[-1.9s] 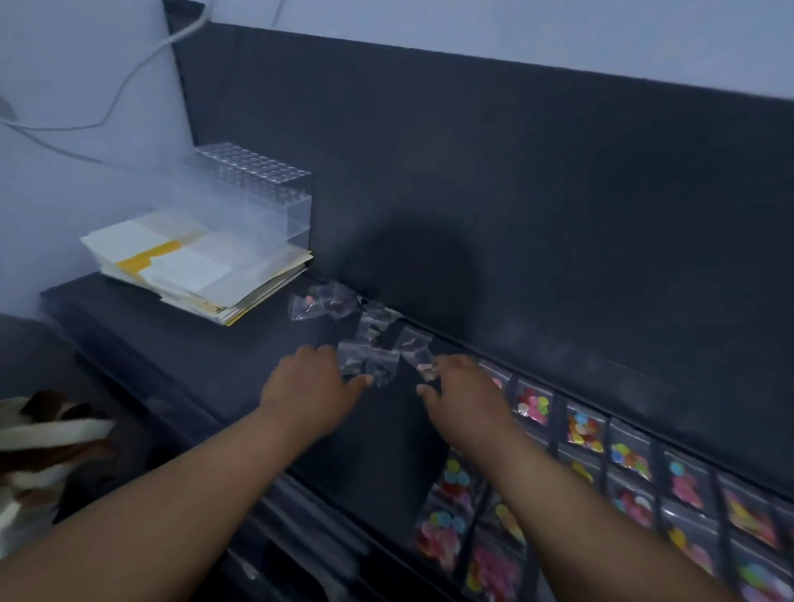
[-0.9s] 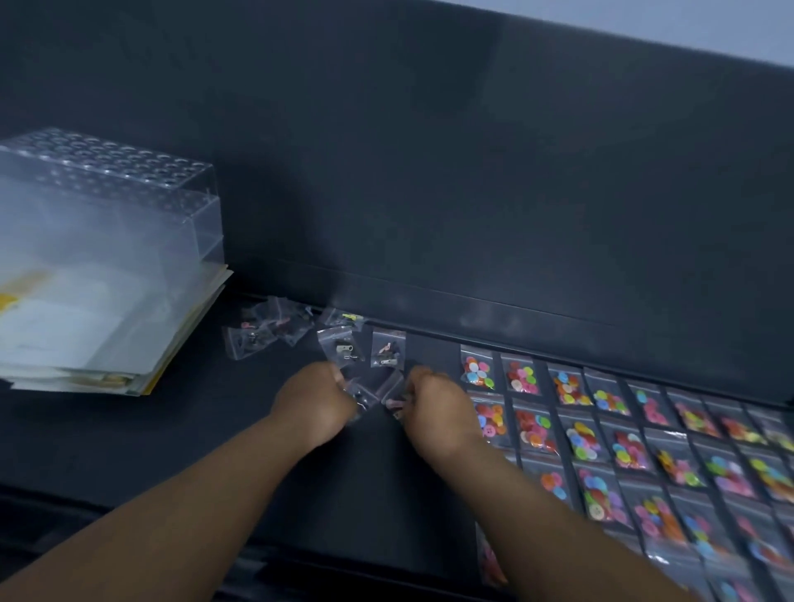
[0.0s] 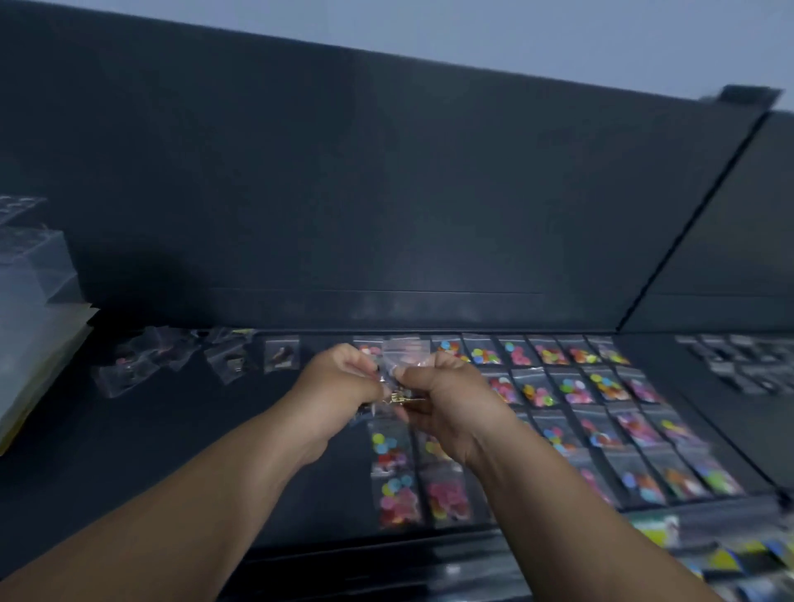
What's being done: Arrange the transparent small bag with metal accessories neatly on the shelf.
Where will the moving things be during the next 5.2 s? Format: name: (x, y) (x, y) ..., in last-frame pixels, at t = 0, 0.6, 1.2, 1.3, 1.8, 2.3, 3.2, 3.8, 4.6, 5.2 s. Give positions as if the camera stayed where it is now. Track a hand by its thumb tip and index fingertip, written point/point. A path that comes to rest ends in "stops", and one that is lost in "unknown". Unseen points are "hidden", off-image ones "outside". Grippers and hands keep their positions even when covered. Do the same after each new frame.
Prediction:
clear zip bag of silver metal parts: (373, 387) outside outside outside outside outside outside outside outside outside
clear zip bag of gold and pink zipper pulls: (403, 376) outside outside outside outside outside outside outside outside outside
left hand: (388, 392)/(379, 371) outside outside outside outside outside outside outside outside outside
right hand: (388, 374)/(407, 369) outside outside outside outside outside outside outside outside outside

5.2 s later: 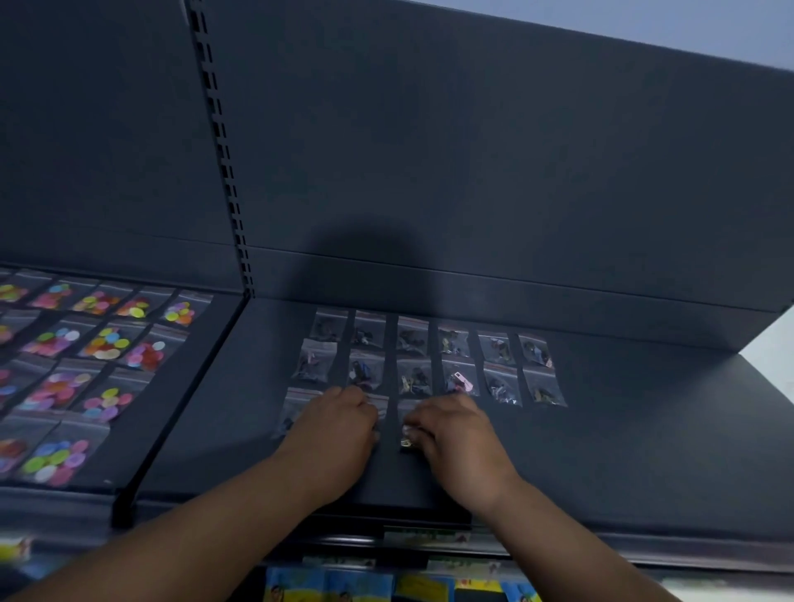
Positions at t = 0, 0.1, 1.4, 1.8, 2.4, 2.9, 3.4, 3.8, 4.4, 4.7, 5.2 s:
left hand: (375, 419)/(374, 415) (356, 448)/(366, 444) (246, 454)/(237, 397) outside unknown
right hand: (405, 427)/(404, 432) (409, 433)/(403, 432) (292, 462)/(274, 396) outside outside outside outside outside outside outside outside

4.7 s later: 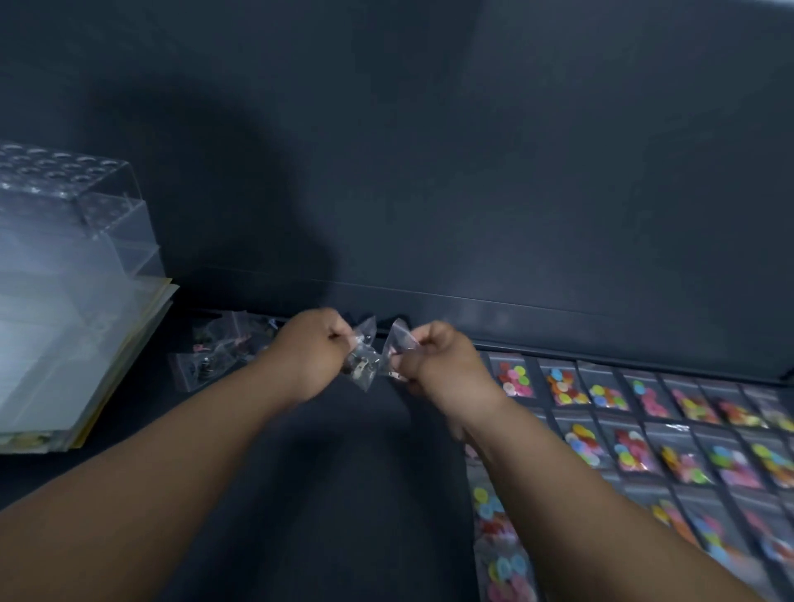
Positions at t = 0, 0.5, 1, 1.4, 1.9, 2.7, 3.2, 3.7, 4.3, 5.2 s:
clear zip bag of dark and copper metal parts: (399, 350) (739, 513) outside hidden outside outside outside outside stops
clear zip bag of yellow and silver zipper pulls: (363, 344) (660, 507) outside outside outside outside outside outside outside outside
clear zip bag of silver zipper pulls: (362, 367) (617, 486) outside outside outside outside outside outside outside outside
left hand: (352, 336)/(354, 346) (606, 458)/(620, 475) outside outside outside outside outside outside outside outside
right hand: (389, 361)/(402, 349) (696, 515)/(734, 509) outside unknown

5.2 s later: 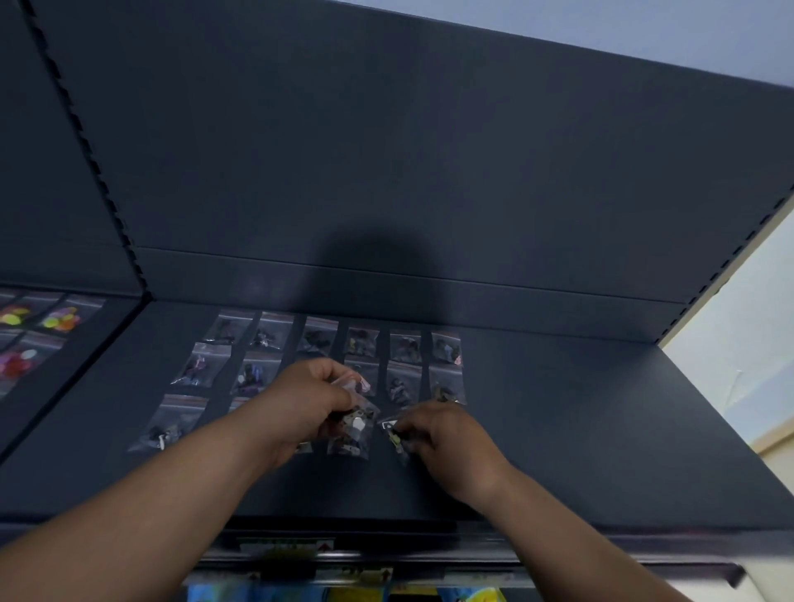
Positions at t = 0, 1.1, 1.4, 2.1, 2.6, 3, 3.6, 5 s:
clear zip bag of yellow and silver zipper pulls: (397, 436) (406, 447) (406, 447) (416, 433) (420, 428) (420, 439) (415, 435) hidden
clear zip bag of silver zipper pulls: (355, 417) (404, 411) (450, 409) (451, 439) (447, 434) (445, 437) (444, 433) hidden
left hand: (358, 406)/(365, 391) (400, 375)/(403, 381) (434, 378)/(439, 389) (421, 435)/(426, 427) (424, 422)/(424, 412) (434, 410)/(422, 372) (411, 433)/(411, 420) unknown
right hand: (407, 437)/(390, 422) (414, 408)/(421, 410) (464, 414)/(483, 421) (450, 441)/(445, 433) (450, 419)/(444, 418) (438, 409)/(433, 377) (446, 432)/(436, 420) outside

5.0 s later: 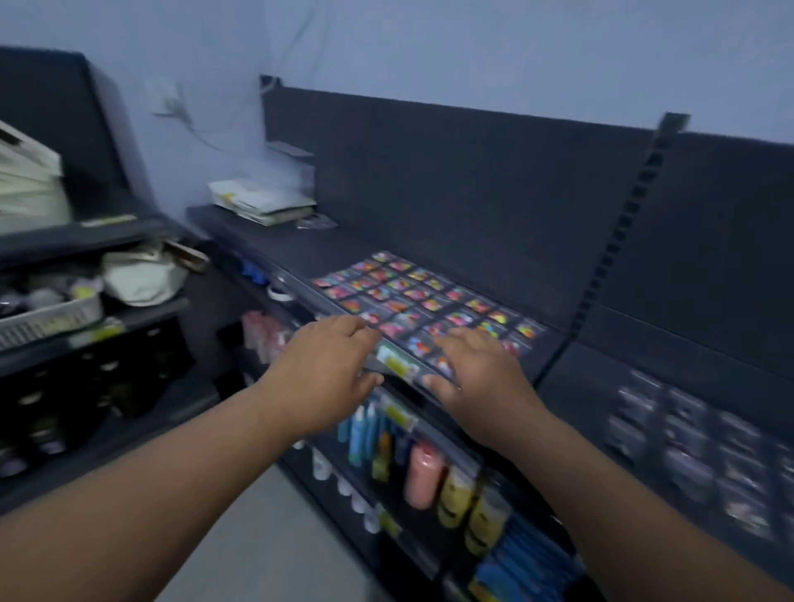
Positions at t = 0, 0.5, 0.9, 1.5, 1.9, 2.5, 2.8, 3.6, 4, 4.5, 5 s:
clear zip bag of dark and blue metal parts: hidden (324, 220) (324, 220) (324, 220) (324, 220) (336, 228) (340, 220) (344, 213) (355, 244) (376, 360) (508, 475)
clear zip bag of dark and pink metal parts: hidden hidden (312, 210) (312, 210) (312, 210) (312, 210) (312, 210) (330, 207) (346, 242) (354, 338) (469, 436)
clear zip bag of small metal parts: hidden (307, 222) (307, 222) (307, 222) (307, 222) (318, 226) (314, 219) (330, 217) (349, 254) (356, 360) (464, 454)
left hand: (386, 374)/(380, 330) (251, 286)/(250, 252) (263, 227)/(257, 204) (295, 213)/(297, 204) (305, 221)/(316, 212) (316, 227)/(319, 227) (316, 218)/(313, 216) (332, 214)/(335, 209) (355, 246)/(368, 248) (376, 358)/(387, 361) (486, 455)/(509, 461)
right hand: (422, 373)/(431, 333) (288, 287)/(299, 260) (297, 228)/(306, 215) (317, 214)/(328, 208) (321, 218)/(331, 214) (336, 232)/(334, 230) (339, 223)/(337, 222) (345, 215)/(340, 212) (359, 246)/(351, 246) (365, 369)/(358, 361) (498, 467)/(507, 458)

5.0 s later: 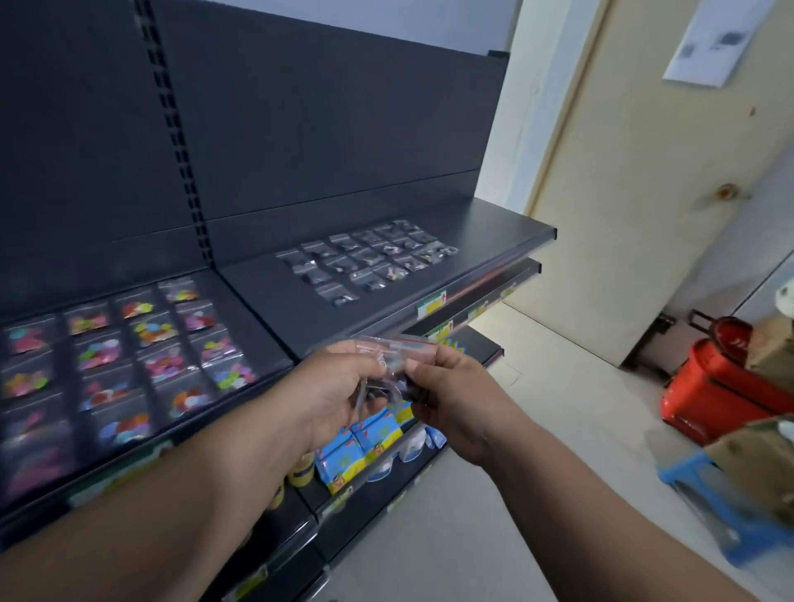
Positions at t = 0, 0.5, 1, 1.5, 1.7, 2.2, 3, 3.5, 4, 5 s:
clear zip bag of dark and blue metal parts: (407, 362) (422, 262) (395, 248) (381, 266) (368, 287) (364, 304) (365, 298) (362, 301) (369, 304) (369, 304)
clear zip bag of dark and pink metal parts: (376, 376) (406, 255) (387, 246) (368, 256) (347, 258) (344, 263) (340, 269) (338, 265) (361, 255) (386, 237)
clear zip bag of small metal parts: (367, 397) (411, 294) (381, 279) (360, 285) (343, 288) (340, 293) (337, 300) (332, 296) (348, 288) (365, 282)
left hand: (384, 373)/(397, 356) (416, 277)/(415, 269) (384, 270)/(381, 259) (351, 278)/(351, 271) (337, 279)/(335, 275) (333, 282)/(331, 277) (329, 289)/(328, 284) (328, 284)/(326, 279) (346, 281)/(346, 272) (364, 277)/(364, 271)
right hand: (401, 366)/(391, 357) (418, 269)/(410, 269) (386, 269)/(380, 255) (375, 279)/(371, 268) (366, 295)/(361, 289) (363, 305)/(345, 290) (354, 289)/(347, 295) (350, 292)/(337, 294) (388, 285)/(353, 276) (370, 249)/(376, 246)

